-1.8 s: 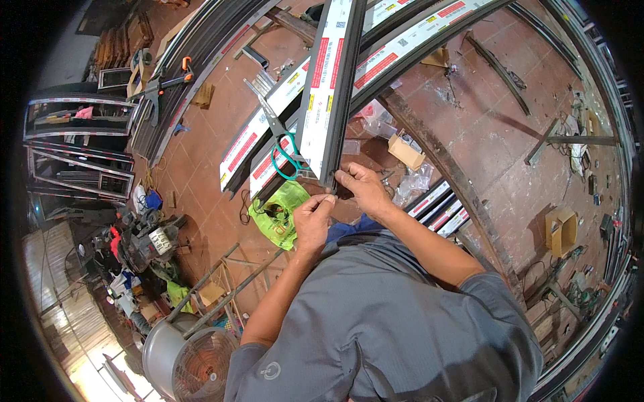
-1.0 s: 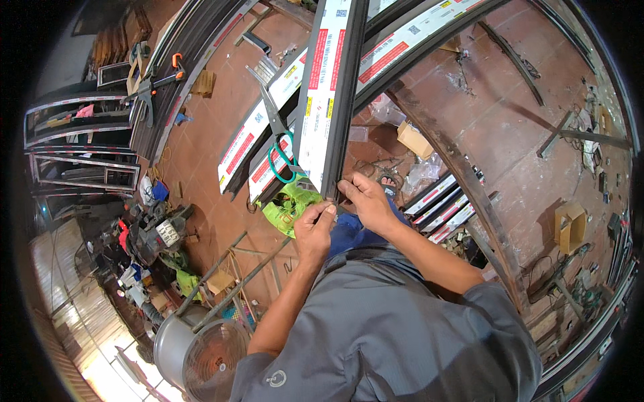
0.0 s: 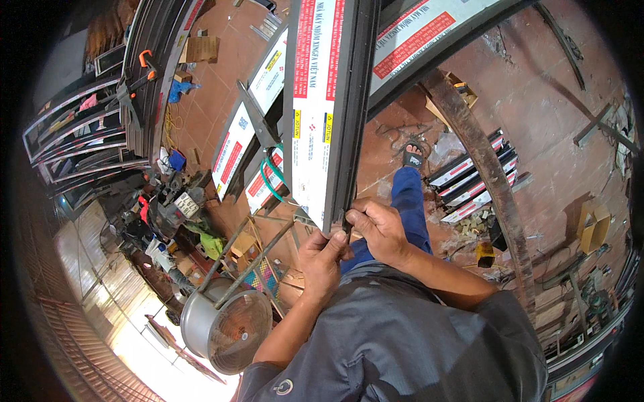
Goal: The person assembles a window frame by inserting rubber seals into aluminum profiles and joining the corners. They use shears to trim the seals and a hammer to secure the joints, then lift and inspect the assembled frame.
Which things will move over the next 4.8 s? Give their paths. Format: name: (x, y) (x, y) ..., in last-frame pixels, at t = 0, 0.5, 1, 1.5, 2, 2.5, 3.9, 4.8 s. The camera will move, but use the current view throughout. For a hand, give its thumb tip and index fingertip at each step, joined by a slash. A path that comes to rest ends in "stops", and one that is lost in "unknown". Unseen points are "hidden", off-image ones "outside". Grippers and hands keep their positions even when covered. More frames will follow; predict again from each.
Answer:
short aluminum profile with white labeled film: (327, 75) (328, 70) (343, 35) (337, 36) (340, 44) (484, 41) (221, 257) (231, 195)
black rubber seal strip: (346, 225) (343, 227) (353, 203) (356, 197) (347, 213) hidden hidden hidden
left hand: (340, 232)/(344, 234) (339, 239)/(341, 234) (292, 192)/(270, 157) (362, 85)/(298, 34) (346, 94)/(330, 73) (376, 349)/(359, 66) (214, 288)/(210, 244) (192, 219)/(238, 213)
right hand: (352, 214)/(347, 211) (349, 222)/(345, 221) (352, 210)/(352, 205) (356, 204)/(357, 195) (354, 215)/(365, 211) (379, 251)/(394, 251) (289, 195)/(345, 180) (242, 201)/(241, 149)

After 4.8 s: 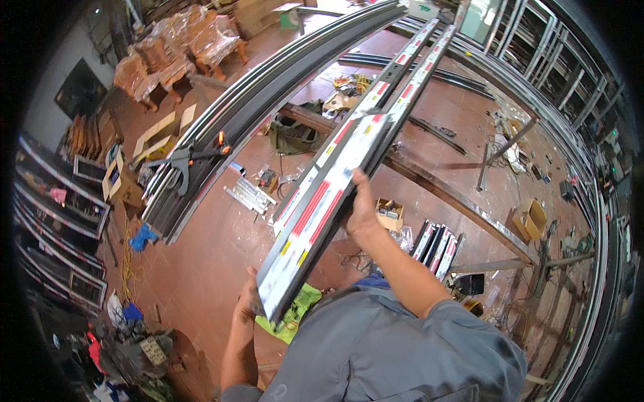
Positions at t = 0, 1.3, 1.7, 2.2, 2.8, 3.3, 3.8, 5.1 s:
short aluminum profile with white labeled film: (317, 206) (357, 185) (334, 190) (323, 195) (314, 201) (332, 189) (334, 193) (340, 185)
black rubber seal strip: hidden (300, 283) (291, 296) (301, 304) hidden hidden hidden (336, 303)
left hand: (246, 263)/(287, 267) (299, 285)/(301, 287) (291, 298)/(294, 301) (305, 307)/(308, 304) (316, 325)/(315, 321) (336, 294)/(329, 283) (317, 283)/(333, 286) (335, 302)/(339, 306)
right hand: (354, 169)/(334, 169) (391, 151)/(374, 150) (358, 157)/(346, 158) (344, 162)/(336, 160) (340, 158)/(337, 158) (354, 157)/(357, 165) (354, 161)/(359, 166) (377, 153)/(333, 160)

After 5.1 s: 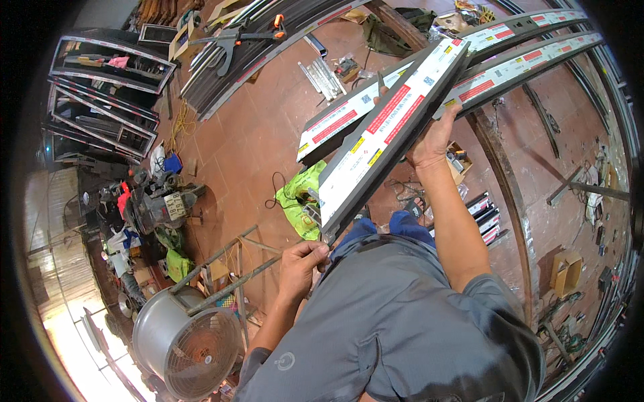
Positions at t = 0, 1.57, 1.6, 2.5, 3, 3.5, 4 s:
short aluminum profile with white labeled film: (394, 121) (364, 104) (364, 104) (396, 102) stops
green-handled shears: (382, 88) (382, 137) (382, 136) (435, 219) (410, 242) (398, 263) (388, 258)
black rubber seal strip: (326, 247) (309, 225) (308, 225) (355, 204) (365, 212) (373, 219) (373, 216)
left hand: (324, 246)/(328, 251) (307, 225)/(313, 213) (307, 224)/(313, 212) (363, 207)/(362, 211) (363, 215)/(368, 218) (371, 225)/(373, 222) (370, 223)/(370, 218)
right hand: (462, 104)/(404, 84) (389, 145)/(401, 124) (388, 148)/(400, 126) (409, 238)/(424, 229) (385, 252)/(398, 250) (390, 275)/(403, 278) (378, 272)/(396, 277)

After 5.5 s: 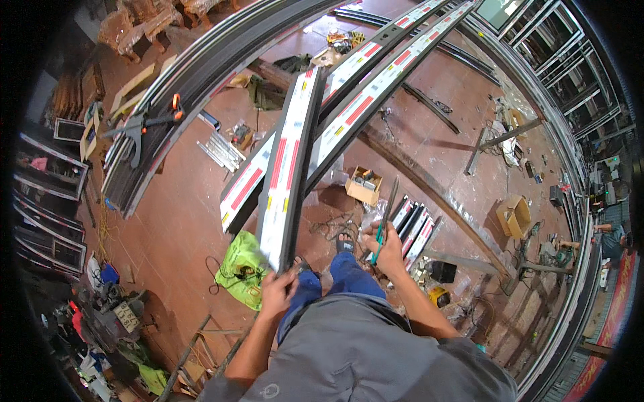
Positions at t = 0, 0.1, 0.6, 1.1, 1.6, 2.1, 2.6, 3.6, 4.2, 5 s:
short aluminum profile with white labeled film: (289, 164) (279, 182) (268, 186) (272, 184) (275, 180) (280, 177) (281, 175) (274, 166) (257, 197) (268, 192)
green-handled shears: (385, 218) (385, 186) (317, 71) (313, 77) (324, 70) (332, 71) (329, 70) (344, 69) (398, 149) (406, 189)
black rubber seal strip: hidden hidden (260, 294) (265, 301) (265, 301) (267, 292) (269, 287) hidden (224, 264) (218, 249)
left hand: (293, 273)/(295, 274) (277, 283)/(279, 284) (264, 295)/(264, 295) (268, 298)/(265, 300) (267, 295)/(263, 295) (273, 290)/(268, 289) (274, 283)/(272, 282) (223, 243)/(233, 235) (164, 250)/(173, 241) (163, 212)/(170, 216)
right hand: (364, 235)/(374, 225) (367, 202)/(374, 195) (335, 84)/(336, 76) (329, 83)/(325, 75) (340, 81)/(333, 74) (339, 80)/(335, 71) (341, 76)/(334, 72) (355, 85)/(348, 78) (375, 169)/(376, 157) (381, 199)/(387, 194)

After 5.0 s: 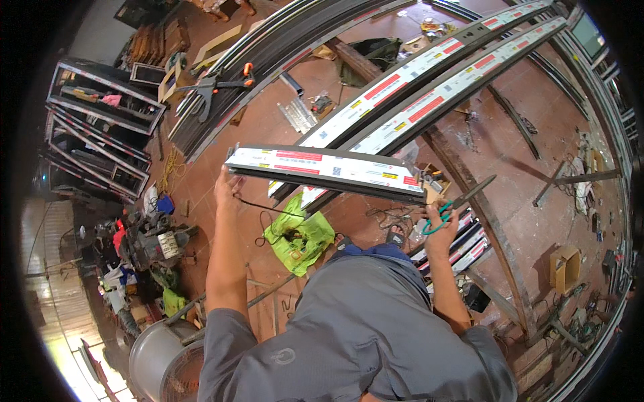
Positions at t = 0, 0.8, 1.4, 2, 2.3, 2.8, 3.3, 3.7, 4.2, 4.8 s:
green-handled shears: (458, 203) (455, 203) (452, 211) (436, 261) (438, 258) (441, 259) (439, 256) (439, 255) (436, 260) (445, 215)
left hand: (223, 164)/(231, 169) (223, 161)/(232, 162) (359, 231)/(366, 235) (406, 216)/(405, 223) (405, 218)/(405, 224) (408, 217)/(407, 224) (410, 217)/(409, 225) (411, 217)/(411, 223) (409, 217)/(410, 223) (322, 222)/(313, 212)
right hand: (430, 206)/(438, 203) (433, 206)/(440, 199) (427, 222)/(434, 214) (438, 276)/(439, 279) (438, 274)/(443, 278) (436, 278)/(446, 271) (437, 274)/(447, 276) (436, 274)/(448, 278) (436, 279)/(444, 280) (419, 223)/(428, 214)

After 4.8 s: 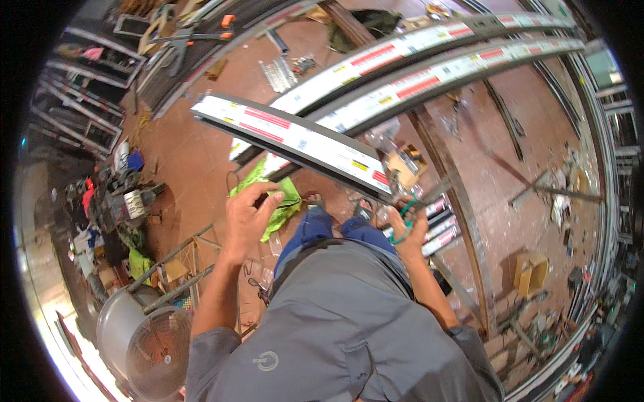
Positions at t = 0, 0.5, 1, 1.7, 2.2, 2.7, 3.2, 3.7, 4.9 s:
short aluminum profile with white labeled film: (292, 139) (290, 136) (306, 108) (383, 72) stops
green-handled shears: (419, 204) (429, 202) (446, 213) (435, 254) (391, 175) (346, 210) (331, 253) (372, 284) (356, 300)
black rubber seal strip: hidden hidden hidden (321, 118) (247, 194) (249, 186) (274, 209) (356, 260) (350, 267)
left hand: (283, 197)/(275, 185) (274, 154)/(283, 113) (297, 130)/(285, 96) (361, 78)/(339, 74) (238, 233)/(232, 230) (246, 220)/(252, 225) (316, 231)/(330, 228) (352, 267)/(354, 264) (342, 275)/(343, 268)
right hand: (390, 208)/(401, 199) (403, 202)/(415, 194) (422, 204)/(435, 205) (421, 249)/(427, 253) (367, 180)/(386, 174) (318, 222)/(334, 218) (300, 253)/(318, 238) (347, 317)/(354, 288) (340, 333)/(353, 310)

